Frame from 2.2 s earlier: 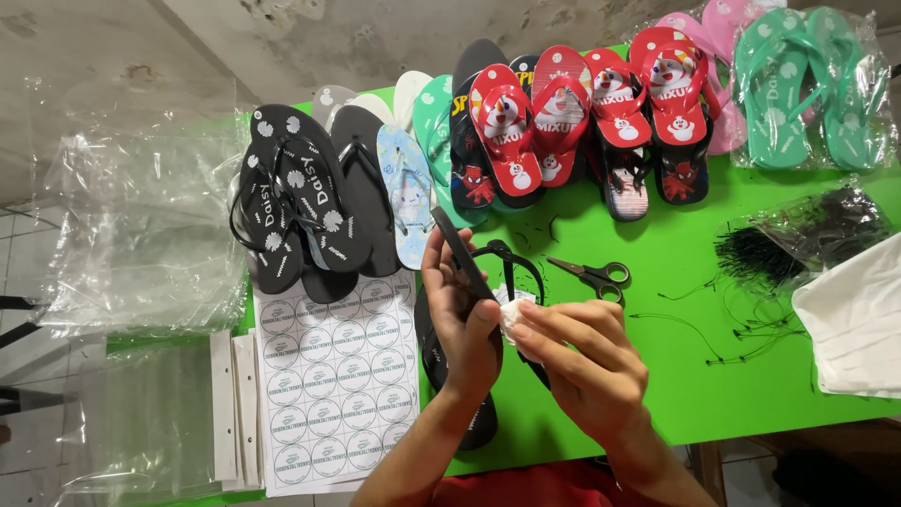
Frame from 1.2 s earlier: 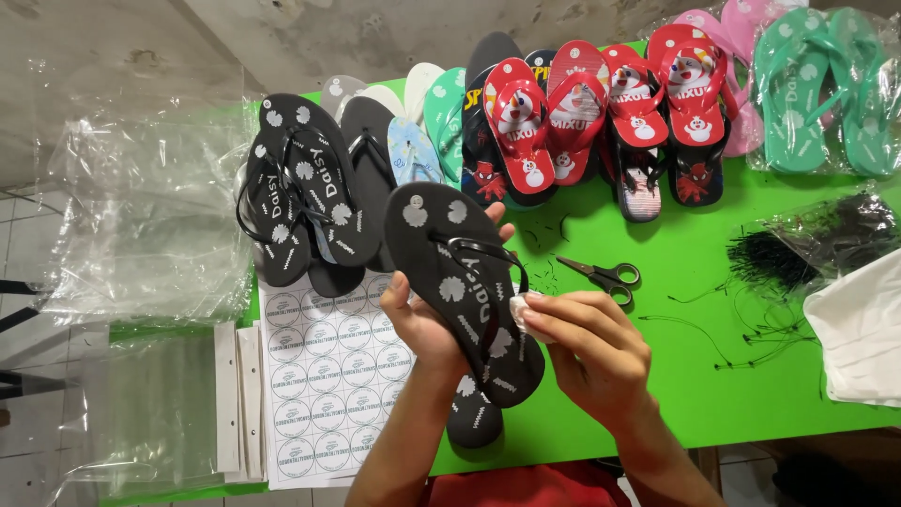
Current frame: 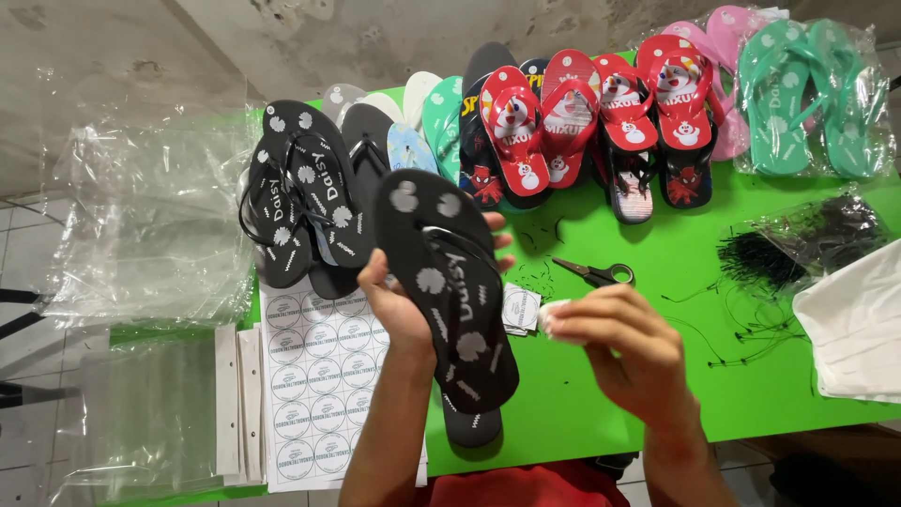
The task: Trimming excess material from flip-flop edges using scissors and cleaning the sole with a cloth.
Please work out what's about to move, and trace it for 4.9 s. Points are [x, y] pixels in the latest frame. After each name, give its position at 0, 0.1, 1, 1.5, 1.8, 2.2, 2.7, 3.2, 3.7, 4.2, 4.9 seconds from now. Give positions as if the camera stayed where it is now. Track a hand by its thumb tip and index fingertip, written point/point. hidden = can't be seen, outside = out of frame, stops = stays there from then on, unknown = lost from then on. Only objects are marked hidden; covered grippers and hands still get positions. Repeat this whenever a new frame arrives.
black Daisy flip-flop: [448, 286] [477, 301] [500, 323] [503, 314] [490, 299] [448, 274] [440, 270] [489, 295] [462, 226] [481, 252] [465, 237]
small white wiping cloth: [555, 318] [569, 283] [535, 273] [512, 320] [523, 329] [515, 378] [503, 379] [486, 364] [554, 341] [547, 221] [504, 282]
left hand: [385, 252]/[467, 207] [418, 256]/[497, 226] [462, 270]/[492, 265] [472, 246]/[468, 288] [442, 237]/[457, 245] [385, 244]/[401, 291] [372, 237]/[389, 279] [427, 236]/[511, 231] [394, 159]/[485, 142] [441, 178]/[523, 168] [404, 175]/[483, 158]
right hand: [565, 326]/[553, 327] [579, 281]/[562, 288] [546, 282]/[521, 266] [535, 321]/[513, 316] [530, 340]/[524, 330] [528, 387]/[512, 379] [517, 383]/[506, 395] [500, 367]/[481, 361] [571, 342]/[548, 348] [554, 222]/[554, 216] [527, 285]/[535, 272]

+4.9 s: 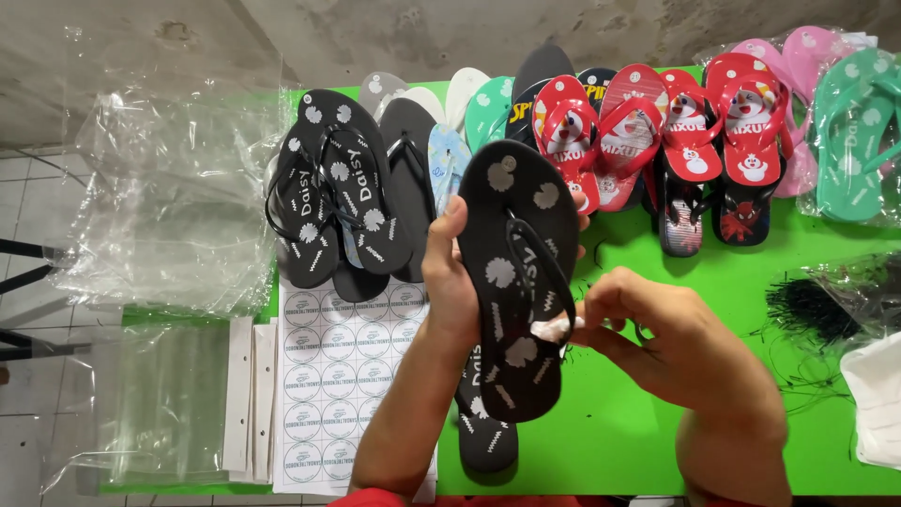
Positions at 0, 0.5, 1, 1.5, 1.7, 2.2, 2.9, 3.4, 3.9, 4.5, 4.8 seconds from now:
black Daisy flip-flop: [520, 276] [545, 292] [513, 268] [517, 274] [501, 264] [544, 293] [544, 298] [534, 295] [518, 270] [495, 266] [513, 279]
small white wiping cloth: [555, 328] [584, 258] [605, 285] [526, 260] [512, 316] [646, 238] [678, 231] [530, 300] [579, 297] [524, 332] [628, 317]
left hand: [461, 202]/[547, 191] [497, 205]/[592, 214] [455, 198]/[531, 176] [463, 199]/[542, 188] [448, 195]/[529, 176] [503, 207]/[582, 211] [517, 209]/[594, 210] [510, 199]/[589, 235] [454, 191]/[553, 193] [414, 192]/[516, 170] [445, 185]/[553, 184]
right hand: [579, 334]/[592, 323] [600, 274]/[631, 270] [611, 299]/[653, 313] [546, 267]/[557, 310] [527, 332]/[565, 347] [640, 246]/[684, 251] [679, 229]/[735, 239] [555, 295]/[556, 320] [581, 312]/[625, 323] [541, 344]/[543, 360] [637, 331]/[676, 341]

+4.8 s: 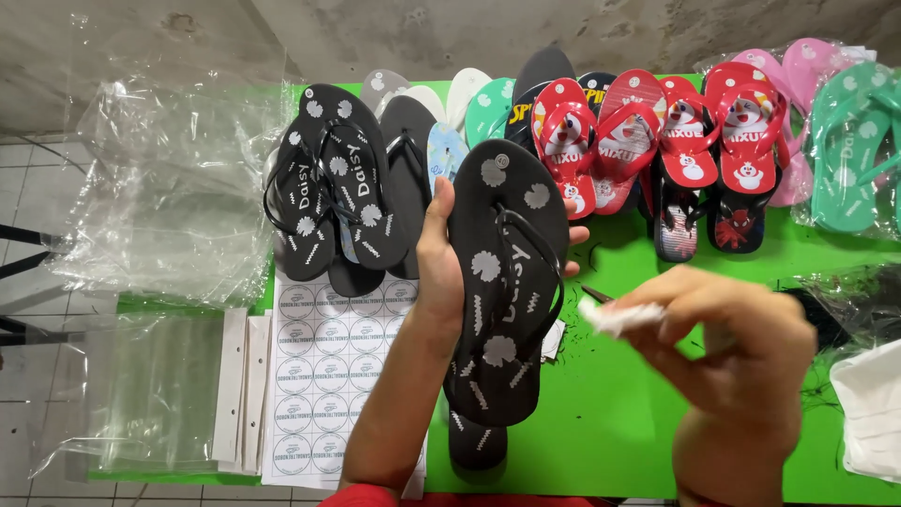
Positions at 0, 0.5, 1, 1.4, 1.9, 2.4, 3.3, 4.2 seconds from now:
black Daisy flip-flop: [505, 277] [501, 278] [518, 283] [507, 277] [524, 290] [489, 260] [488, 270] [526, 313]
small white wiping cloth: [617, 317] [529, 303] [610, 249] [580, 269] [523, 300] [513, 370] [527, 334] [582, 244]
left hand: [441, 181]/[548, 184] [449, 187]/[509, 172] [460, 184]/[568, 203] [447, 185]/[544, 189] [507, 207]/[546, 186] [439, 191]/[487, 157] [414, 200]/[498, 153] [511, 207]/[579, 215]
right hand: [625, 331]/[662, 341] [553, 305]/[575, 305] [607, 261]/[656, 273] [594, 287]/[617, 281] [541, 318]/[553, 331] [534, 398]/[521, 394] [529, 339]/[563, 355] [591, 255]/[617, 280]

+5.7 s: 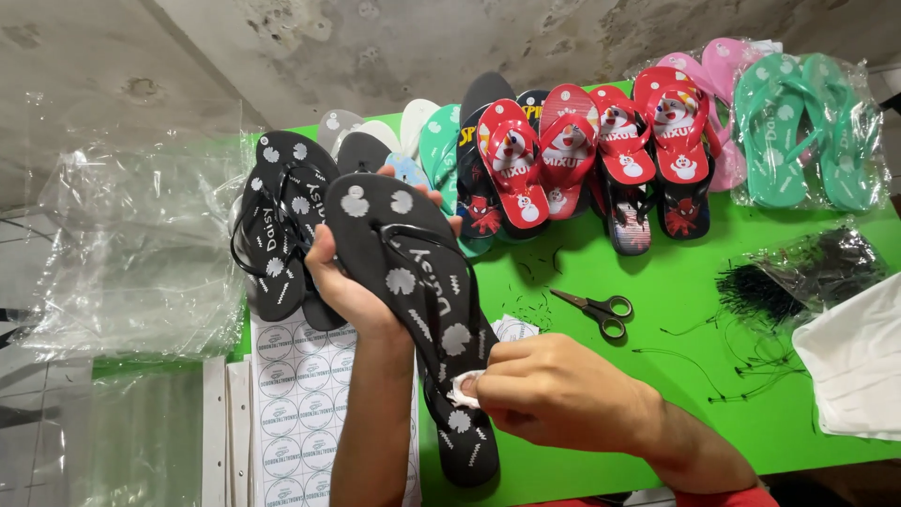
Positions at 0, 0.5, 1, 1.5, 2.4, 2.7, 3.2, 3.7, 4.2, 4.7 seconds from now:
black Daisy flip-flop: [417, 283] [496, 327] [448, 299] [461, 303] [433, 295] [412, 287] [410, 290] [408, 288] [402, 296] [444, 319]
small white wiping cloth: [466, 389] [568, 247] [506, 298] [501, 308] [488, 328] [501, 400] [506, 393] [534, 407] [546, 401] [520, 334]
left hand: [327, 231]/[388, 171] [476, 240]/[549, 223] [370, 223]/[447, 176] [385, 228]/[456, 179] [346, 234]/[412, 171] [312, 240]/[374, 168] [306, 244]/[370, 169] [302, 246]/[360, 169] [289, 254]/[341, 170] [346, 260]/[426, 202]
right hand: [479, 391]/[482, 399] [574, 253]/[610, 282] [517, 304]/[525, 298] [498, 326]/[523, 334] [504, 339]/[515, 352] [523, 397]/[510, 408] [525, 391]/[531, 402] [553, 388]/[551, 408] [557, 390]/[555, 418] [533, 340]/[557, 354]

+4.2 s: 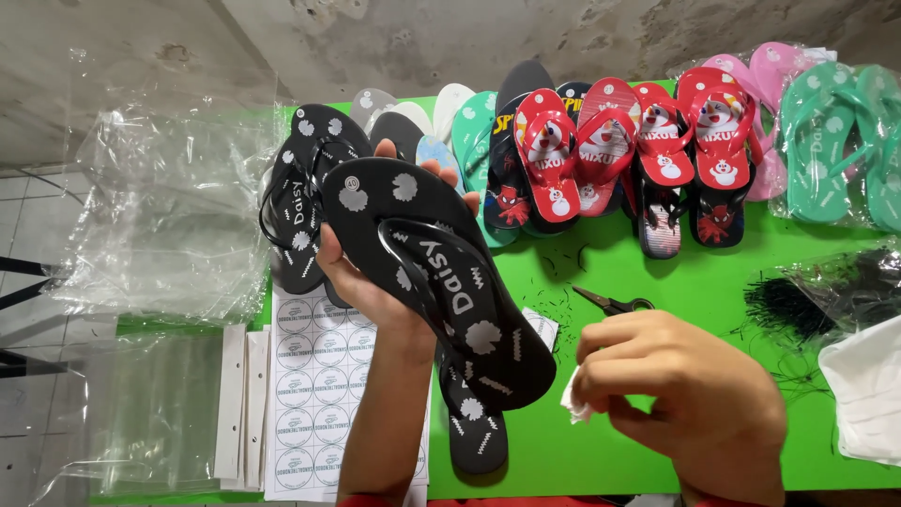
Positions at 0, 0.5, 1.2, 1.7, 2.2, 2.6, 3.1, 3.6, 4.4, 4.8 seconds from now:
black Daisy flip-flop: [436, 279] [480, 305] [540, 340] [515, 310] [540, 334] [521, 312] [523, 306] [465, 264] [456, 290] [447, 290]
small white wiping cloth: [576, 396] [557, 326] [645, 259] [560, 327] [600, 242] [515, 327] [532, 280] [542, 386] [546, 320] [597, 340]
left hand: [329, 227]/[387, 146] [386, 237]/[473, 185] [544, 258]/[624, 277] [477, 219]/[563, 213] [546, 243]/[598, 263] [496, 209]/[547, 200] [516, 219]/[519, 196] [384, 210]/[411, 165] [356, 227]/[407, 161] [343, 231]/[389, 163]
right hand: [588, 386]/[585, 414] [570, 334]/[594, 349] [657, 260]/[678, 292] [590, 326]/[592, 334] [609, 259]/[614, 278] [526, 335]/[533, 350] [543, 300]/[540, 308] [546, 404]/[555, 408] [557, 334]/[570, 342] [605, 348]/[617, 360]

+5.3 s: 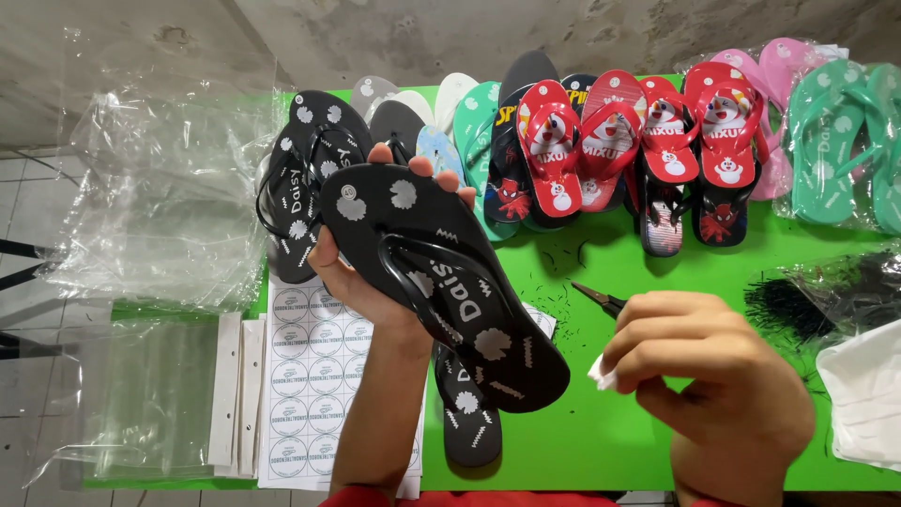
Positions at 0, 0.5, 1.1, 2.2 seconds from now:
black Daisy flip-flop: [441, 283] [438, 295] [518, 316] [575, 351]
small white wiping cloth: [604, 373] [637, 268] hidden [623, 292]
left hand: [329, 230]/[381, 154] [324, 239]/[361, 137] [435, 263]/[539, 201] [479, 350]/[484, 291]
right hand: [615, 371]/[618, 386] [642, 269]/[632, 261] [599, 326]/[566, 273] [605, 332]/[596, 274]

